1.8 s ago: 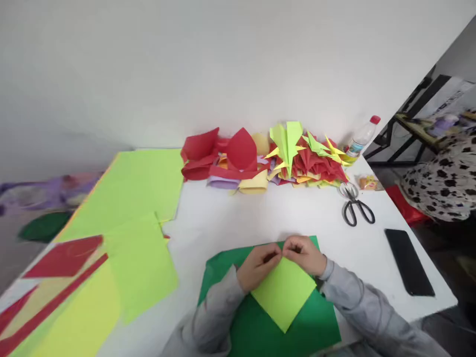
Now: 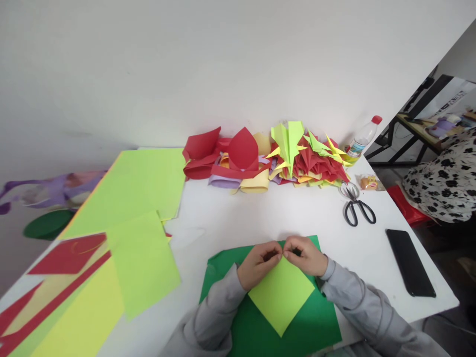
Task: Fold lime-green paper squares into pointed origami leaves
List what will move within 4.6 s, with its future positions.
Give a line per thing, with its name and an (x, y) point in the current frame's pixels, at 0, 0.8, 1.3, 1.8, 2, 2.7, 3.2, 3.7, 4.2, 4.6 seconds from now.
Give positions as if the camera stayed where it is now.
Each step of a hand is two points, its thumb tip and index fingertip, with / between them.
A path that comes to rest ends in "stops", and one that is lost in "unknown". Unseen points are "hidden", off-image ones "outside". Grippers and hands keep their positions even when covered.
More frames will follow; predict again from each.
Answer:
small folded lime-green paper: (281, 295) (296, 260) (298, 256) (299, 260) (291, 282) (282, 293) (280, 291) (266, 271) (273, 261) (270, 251)
left hand: (284, 255)/(279, 262) (277, 251)/(271, 257) (274, 249)/(268, 256) (270, 250)/(264, 259) (279, 251)/(272, 260) (284, 253)/(277, 264) (281, 252)/(275, 262) (261, 237)/(258, 245) (272, 242)/(264, 247) (267, 234)/(263, 237)
right hand: (283, 254)/(286, 259) (301, 227)/(304, 232) (304, 223)/(307, 228) (303, 224)/(305, 229) (290, 243)/(292, 245) (281, 257)/(286, 261) (281, 259)/(289, 264) (289, 248)/(293, 254) (295, 234)/(297, 242) (286, 246)/(290, 252)

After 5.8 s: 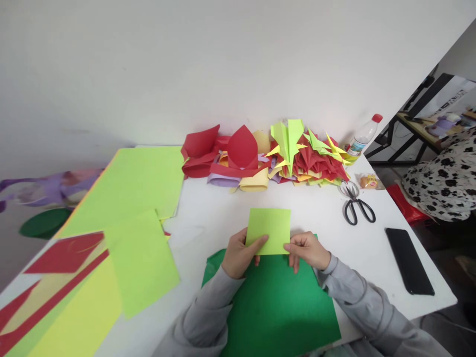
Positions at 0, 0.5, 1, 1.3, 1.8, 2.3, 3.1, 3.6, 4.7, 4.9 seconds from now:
small folded lime-green paper: (269, 231) (269, 231) (267, 254) (271, 238) (270, 237) (270, 237) (272, 246) (271, 249) (282, 295) (282, 294)
left hand: (270, 236)/(263, 236) (256, 229)/(263, 235) (261, 245)/(261, 246) (268, 241)/(266, 232) (271, 237)/(265, 231) (272, 238)/(266, 234) (264, 232)/(255, 241) (254, 226)/(253, 230) (288, 258)/(280, 265) (287, 257)/(280, 264)
right hand: (284, 247)/(291, 257) (286, 246)/(291, 254) (291, 258)/(294, 267) (299, 230)/(287, 246) (283, 254)/(283, 257) (283, 253)/(277, 249) (283, 263)/(276, 246) (283, 263)/(276, 250) (282, 255)/(287, 257) (282, 254)/(287, 256)

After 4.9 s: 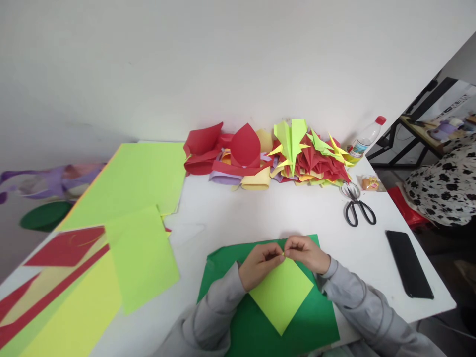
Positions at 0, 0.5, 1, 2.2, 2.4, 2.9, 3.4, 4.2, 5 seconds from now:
small folded lime-green paper: (282, 294) (282, 293) (281, 291) (267, 267) (271, 274) (282, 290) (288, 290) (288, 292) (294, 268)
left hand: (288, 256)/(280, 263) (288, 257)/(280, 264) (285, 254)/(278, 261) (265, 238)/(260, 243) (273, 244)/(267, 249) (285, 253)/(282, 259) (285, 253)/(280, 261) (285, 255)/(280, 262) (277, 253)/(273, 258)
right hand: (282, 254)/(287, 256) (283, 254)/(287, 257) (283, 253)/(288, 255) (290, 239)/(293, 244) (287, 247)/(298, 257) (283, 257)/(292, 262) (283, 257)/(290, 262) (282, 258)/(289, 262) (298, 232)/(301, 238)

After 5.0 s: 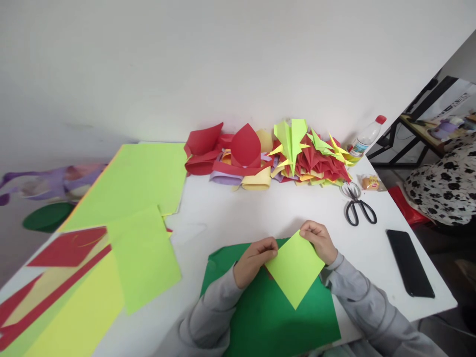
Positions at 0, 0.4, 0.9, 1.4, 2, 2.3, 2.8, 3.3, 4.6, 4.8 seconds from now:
small folded lime-green paper: (295, 268) (299, 259) (298, 259) (296, 259) (295, 256) (293, 254) (281, 249) (287, 231) (289, 245) (286, 246)
left hand: (278, 253)/(274, 257) (273, 248)/(269, 252) (271, 249)/(268, 252) (270, 250)/(266, 254) (275, 241)/(266, 251) (274, 238)/(267, 242) (275, 243)/(275, 245) (282, 253)/(278, 230) (288, 268)/(276, 221) (289, 275)/(278, 223)
right hand: (299, 232)/(302, 237) (306, 224)/(309, 230) (306, 225)/(308, 231) (304, 225)/(306, 230) (304, 224)/(306, 230) (305, 224)/(306, 229) (291, 239)/(291, 232) (300, 230)/(296, 213) (294, 238)/(294, 224) (291, 245)/(291, 223)

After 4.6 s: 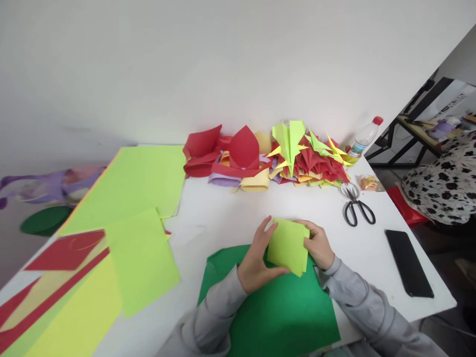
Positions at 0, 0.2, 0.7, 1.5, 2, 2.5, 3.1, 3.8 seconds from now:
small folded lime-green paper: (288, 246) (285, 247) (277, 241) (280, 286) (275, 236) (280, 224) (276, 218) (274, 219)
left hand: (286, 269)/(275, 223) (287, 276)/(276, 224) (258, 251)/(270, 223) (258, 233)/(278, 240) (264, 230)/(260, 234) (257, 230)/(249, 228) (266, 243)/(274, 239) (279, 255)/(285, 244)
right hand: (293, 239)/(293, 225) (289, 246)/(289, 224) (297, 235)/(300, 211) (299, 243)/(295, 219) (287, 272)/(286, 235) (291, 247)/(282, 244) (292, 232)/(293, 234) (294, 224)/(291, 218)

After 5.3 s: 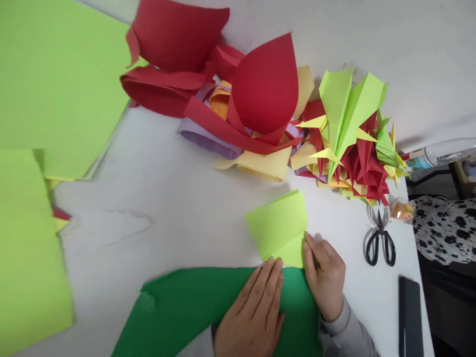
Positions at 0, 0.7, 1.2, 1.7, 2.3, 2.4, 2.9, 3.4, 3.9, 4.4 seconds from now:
left hand: (283, 307)/(284, 276) (287, 305)/(283, 276) (287, 305)/(284, 275) (286, 306)/(283, 275) (287, 304)/(283, 275) (286, 302)/(285, 274) (289, 299)/(286, 263) stops
right hand: (308, 247)/(304, 233) (308, 247)/(304, 234) (307, 247)/(304, 234) (308, 247)/(304, 233) (307, 247)/(303, 234) (308, 247)/(304, 234) (308, 246)/(304, 234) (292, 256)/(307, 233) (307, 260)/(314, 237) (343, 268)/(349, 246)

